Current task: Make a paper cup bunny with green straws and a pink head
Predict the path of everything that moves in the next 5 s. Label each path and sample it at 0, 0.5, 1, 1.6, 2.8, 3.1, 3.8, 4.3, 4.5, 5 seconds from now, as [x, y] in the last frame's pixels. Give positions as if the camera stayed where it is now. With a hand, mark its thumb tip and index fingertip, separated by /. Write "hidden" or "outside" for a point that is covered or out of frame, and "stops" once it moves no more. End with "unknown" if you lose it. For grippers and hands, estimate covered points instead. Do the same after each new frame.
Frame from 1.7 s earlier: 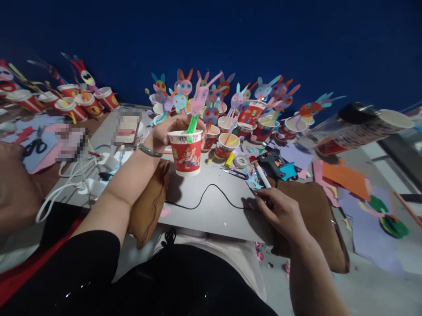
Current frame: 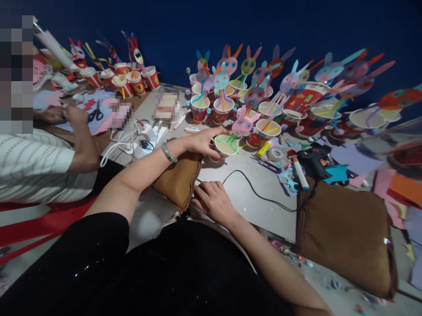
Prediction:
paper cup bunny with pink head and green straws: [227, 146] [225, 140] [229, 140] [229, 134] [223, 130] stops
small brown cushion: [179, 180] [179, 180] [179, 180] [179, 180] [178, 161] stops
left hand: [219, 160]/[232, 135] [220, 153]/[227, 130] [224, 154]/[230, 129] [225, 148]/[228, 125] [171, 182]/[177, 177] [157, 168]/[162, 165] [212, 209]/[209, 198] [250, 213]/[255, 196] [248, 226]/[253, 196] [244, 223]/[250, 195]
right hand: [193, 198]/[194, 189] [194, 198]/[194, 189] [194, 198]/[194, 191] [194, 197]/[195, 190] [194, 197]/[194, 189] [189, 197]/[187, 184] [227, 208]/[237, 188] [255, 198]/[255, 181] [252, 197]/[250, 182] [251, 196]/[252, 182]

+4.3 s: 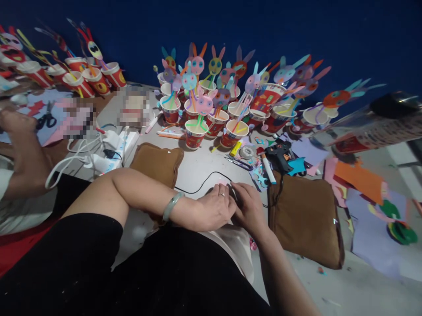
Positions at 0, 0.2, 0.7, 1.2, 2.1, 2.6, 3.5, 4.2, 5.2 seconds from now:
small pink paper cutout: hidden hidden [223, 183] [223, 183] [225, 183] [244, 177] [226, 189] stops
left hand: [227, 213]/[231, 196] [227, 226]/[229, 195] [223, 224]/[227, 195] [223, 224]/[226, 196] [224, 212]/[225, 197] [220, 201]/[221, 198] [218, 201]/[223, 196] [220, 200]/[226, 193] [221, 204]/[228, 198]
right hand: [231, 197]/[229, 181] [228, 197]/[225, 182] [228, 195]/[227, 182] [228, 196]/[227, 188] [228, 184]/[228, 188] [245, 175]/[244, 181] [227, 192]/[229, 190] [224, 188]/[224, 190] [229, 198]/[225, 190]

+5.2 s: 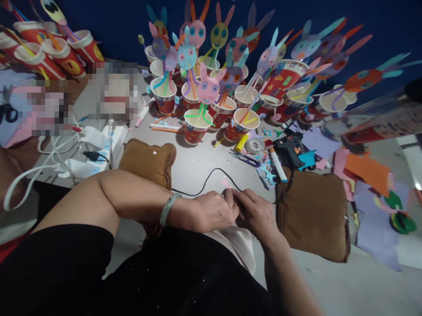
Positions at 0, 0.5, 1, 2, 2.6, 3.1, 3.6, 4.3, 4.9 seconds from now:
small pink paper cutout: [231, 188] [231, 189] [227, 179] hidden hidden [225, 180] [226, 185] [226, 187] [228, 189]
right hand: [235, 200]/[230, 190] [236, 194]/[232, 188] [227, 181]/[227, 180] [225, 181]/[225, 183] [226, 181]/[227, 183] [227, 183]/[224, 177] [232, 191]/[228, 187] [233, 192]/[227, 186] [234, 199]/[230, 193]

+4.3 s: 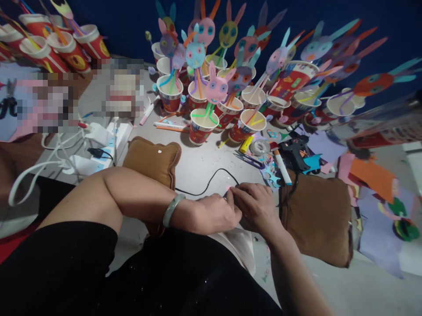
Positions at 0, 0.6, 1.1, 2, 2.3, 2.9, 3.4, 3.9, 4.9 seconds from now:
right hand: [237, 194]/[231, 188] [238, 201]/[233, 194] [236, 201]/[232, 189] [236, 200]/[232, 193] [238, 204]/[231, 194] stops

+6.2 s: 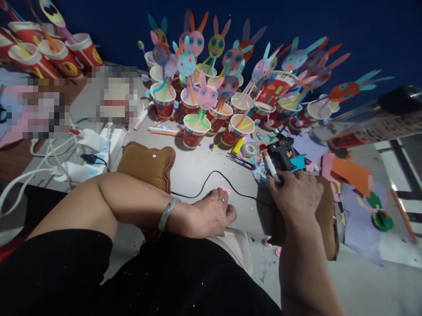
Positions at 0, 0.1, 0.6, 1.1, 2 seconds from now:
white marker with blue end: [272, 167] [272, 166] [287, 177] [278, 191] [260, 220]
orange marker cap: [265, 153] [265, 152] [271, 168] [258, 186] [230, 222]
left hand: [225, 229]/[228, 203] [224, 229]/[228, 203] [225, 230]/[229, 202] [225, 229]/[229, 201] [235, 229]/[220, 207]
right hand: [270, 174]/[277, 174] [272, 174]/[278, 175] [297, 185]/[300, 181] unknown

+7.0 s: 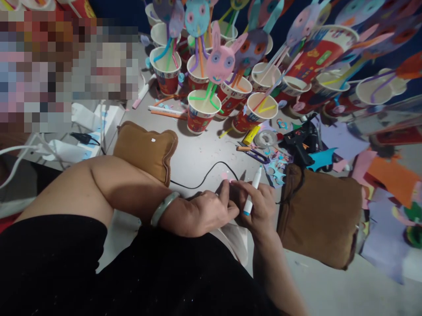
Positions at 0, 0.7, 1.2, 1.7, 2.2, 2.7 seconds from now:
white marker with blue end: [253, 192] [266, 191] [263, 203] [265, 197] [264, 200] [259, 201]
right hand: [240, 190]/[236, 182] [252, 188]/[251, 179] [247, 195]/[255, 190] [253, 191]/[255, 186] [248, 192]/[252, 190] [244, 193]/[246, 192]

